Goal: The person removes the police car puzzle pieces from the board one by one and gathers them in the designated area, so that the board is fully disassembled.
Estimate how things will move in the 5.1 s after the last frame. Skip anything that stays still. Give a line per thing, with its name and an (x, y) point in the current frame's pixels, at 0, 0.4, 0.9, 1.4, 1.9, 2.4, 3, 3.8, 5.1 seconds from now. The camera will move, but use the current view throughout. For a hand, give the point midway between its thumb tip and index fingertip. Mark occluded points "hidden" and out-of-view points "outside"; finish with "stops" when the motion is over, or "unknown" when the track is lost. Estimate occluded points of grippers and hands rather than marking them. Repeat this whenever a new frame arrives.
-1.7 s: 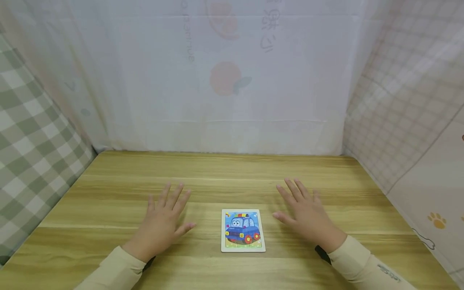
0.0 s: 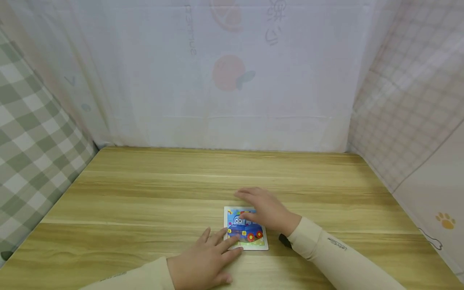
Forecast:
right hand: (241, 208) (238, 213) stops

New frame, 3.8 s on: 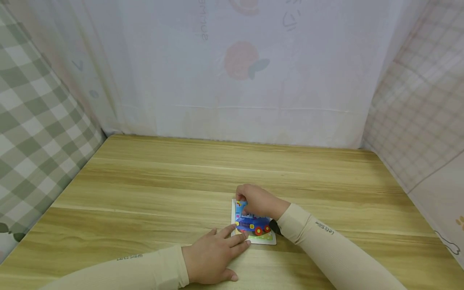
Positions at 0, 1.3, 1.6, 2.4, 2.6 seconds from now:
blue corner puzzle piece with rainbow: (241, 206) (241, 205) (245, 201) (273, 194) (281, 196)
right hand: (245, 211) (245, 210) (249, 202) (277, 193) (285, 195)

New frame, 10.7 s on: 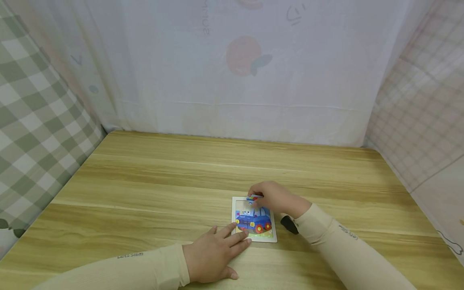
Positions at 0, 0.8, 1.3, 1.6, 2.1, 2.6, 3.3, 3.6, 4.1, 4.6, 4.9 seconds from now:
puzzle piece with police siren lights: (253, 199) (278, 194) (295, 196) (304, 197) (312, 206) (315, 208) stops
right hand: (256, 205) (281, 195) (299, 198) (306, 199) (313, 208) (316, 210) (315, 209) (313, 205) (294, 200) (273, 204) (267, 206)

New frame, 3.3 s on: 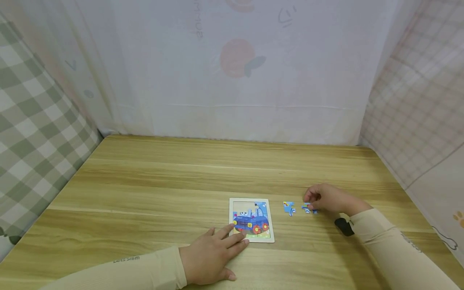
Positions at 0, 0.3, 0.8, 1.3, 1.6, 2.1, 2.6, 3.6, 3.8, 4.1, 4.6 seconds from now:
right hand: (312, 209) (309, 205) (291, 200) (270, 204) (264, 207) (261, 211) stops

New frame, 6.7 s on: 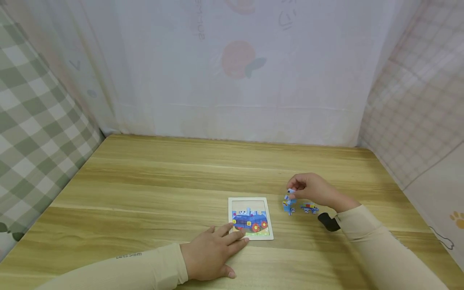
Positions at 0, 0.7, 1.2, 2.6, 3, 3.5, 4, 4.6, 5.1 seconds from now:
blue corner puzzle piece with cloud: (291, 196) (314, 197) (326, 203) (330, 207) stops
right hand: (294, 195) (318, 196) (326, 199) (331, 207) (331, 208) (327, 200) (292, 198) (254, 211) (242, 217)

